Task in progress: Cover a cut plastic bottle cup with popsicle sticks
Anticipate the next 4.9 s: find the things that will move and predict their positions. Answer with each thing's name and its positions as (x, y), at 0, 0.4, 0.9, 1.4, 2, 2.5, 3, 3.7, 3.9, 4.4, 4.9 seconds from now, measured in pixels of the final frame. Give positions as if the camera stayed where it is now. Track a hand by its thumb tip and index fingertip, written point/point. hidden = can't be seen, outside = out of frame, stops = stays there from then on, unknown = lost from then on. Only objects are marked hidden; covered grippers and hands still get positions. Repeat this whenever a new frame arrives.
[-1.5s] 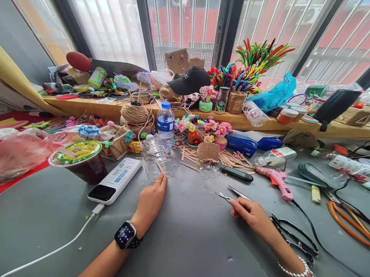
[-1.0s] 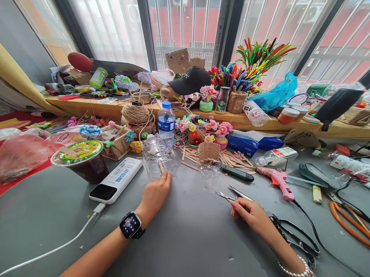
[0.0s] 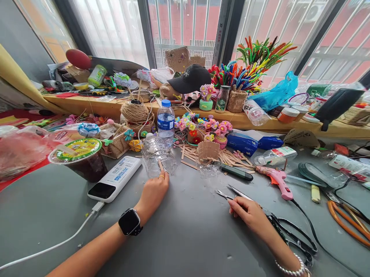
left hand: (161, 181)/(166, 175) (158, 180)/(165, 175) (159, 180)/(166, 176) (159, 181)/(167, 176) (159, 183)/(166, 178) (158, 180)/(165, 177) (159, 179)/(165, 176) (154, 186)/(167, 176) (155, 186)/(169, 171) (157, 182)/(164, 171) (152, 176)/(144, 186)

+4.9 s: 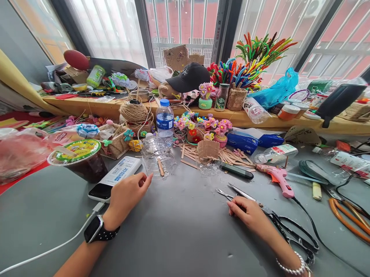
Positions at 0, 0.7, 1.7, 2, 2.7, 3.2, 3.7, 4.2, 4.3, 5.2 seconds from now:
left hand: (152, 176)/(144, 186) (153, 175)/(147, 187) (151, 179)/(143, 193) (150, 180)/(143, 193) (152, 177)/(143, 192) (149, 175)/(142, 189) (144, 174)/(141, 186) (143, 171)/(140, 183) (143, 170)/(140, 183) (143, 173)/(138, 186)

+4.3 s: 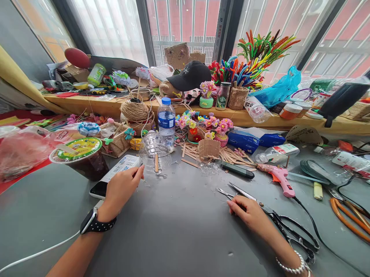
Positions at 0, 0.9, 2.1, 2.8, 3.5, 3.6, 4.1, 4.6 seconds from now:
white tissue: hidden hidden hidden hidden (255, 110) (246, 120) (193, 205) (181, 186)
left hand: (144, 168)/(141, 181) (144, 171)/(139, 184) (186, 202)/(175, 208) (212, 205)/(202, 209) (211, 204)/(203, 208) (209, 199)/(206, 196) (176, 196)/(185, 191) (176, 200)/(175, 181)
right hand: (228, 201)/(232, 214) (228, 201)/(233, 215) (228, 201)/(232, 214) (253, 150)/(251, 146) (262, 105)/(265, 95) (269, 105)/(260, 107) (203, 204)/(194, 197) (205, 215)/(198, 215)

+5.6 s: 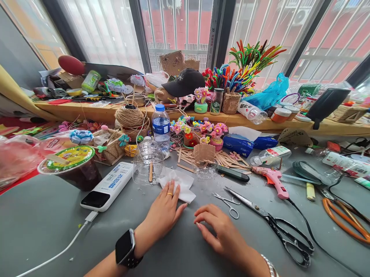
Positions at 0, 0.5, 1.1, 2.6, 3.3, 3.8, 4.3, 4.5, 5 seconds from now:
plastic cup covered with popsicle sticks: (205, 158) (205, 158) (205, 158) (201, 146) (197, 146) (196, 150) (202, 156) (204, 159) (208, 158)
white tissue: (177, 184) (176, 168) (173, 166) stops
wooden popsicle stick: hidden hidden hidden hidden hidden (215, 158) (228, 167) (222, 173) (222, 168)
left hand: (185, 206)/(180, 187) (189, 183)/(179, 169) (194, 180)/(187, 161) (188, 155)/(194, 151) (176, 153)/(201, 154) (178, 154)/(200, 152) (190, 157)/(207, 161) (192, 158)/(209, 164) (208, 178)/(192, 151)
right hand: (201, 227)/(194, 227) (257, 212)/(260, 202) (268, 208)/(273, 209) (226, 156)/(214, 152) (207, 169)/(205, 169) (215, 160)/(211, 159) (231, 150)/(230, 140) (222, 157)/(220, 153) (224, 152)/(224, 153)

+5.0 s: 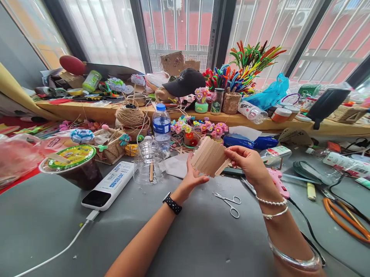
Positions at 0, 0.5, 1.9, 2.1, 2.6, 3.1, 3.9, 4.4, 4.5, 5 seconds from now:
plastic cup covered with popsicle sticks: (209, 157) (204, 154) hidden (191, 148) (192, 148) (192, 149) (194, 149) (195, 150) (196, 150) (204, 153)
wooden popsicle stick: (223, 167) (216, 163) (218, 159) (233, 150) hidden hidden hidden hidden hidden hidden
wooden popsicle stick: hidden hidden hidden hidden hidden hidden (229, 159) (232, 147) (232, 151) (216, 163)
left hand: (209, 177)/(192, 151) (198, 163)/(201, 154) unknown
right hand: (225, 152)/(225, 153) (227, 154)/(229, 149) (227, 149)/(231, 145) (243, 144)/(247, 144) (233, 165)/(226, 164) (233, 166)/(231, 166) (233, 161)/(231, 162) (244, 147)/(250, 146) (242, 150)/(249, 144) (225, 155)/(228, 147)

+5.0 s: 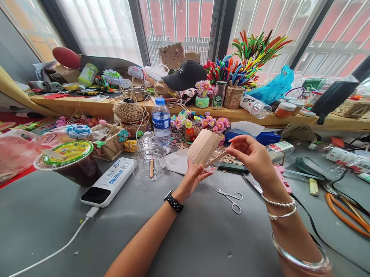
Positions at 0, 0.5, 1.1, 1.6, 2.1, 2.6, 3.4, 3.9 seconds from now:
wooden popsicle stick: (217, 158) (216, 157) (215, 156) (213, 156) (213, 156) (211, 157) (227, 148) (221, 152)
left hand: (204, 165)/(198, 149) (210, 169)/(197, 149) (210, 168)/(193, 149) (210, 167)/(194, 149) (211, 168)/(193, 150) (214, 169)/(194, 149) (206, 163)/(193, 150) (207, 164)/(194, 151)
right hand: (227, 150)/(231, 143) (224, 148)/(229, 142) (224, 146)/(230, 143) (220, 149)/(221, 145) (219, 150)/(219, 150) (218, 149)/(221, 153) (236, 141)/(236, 139) (221, 151)/(215, 149)

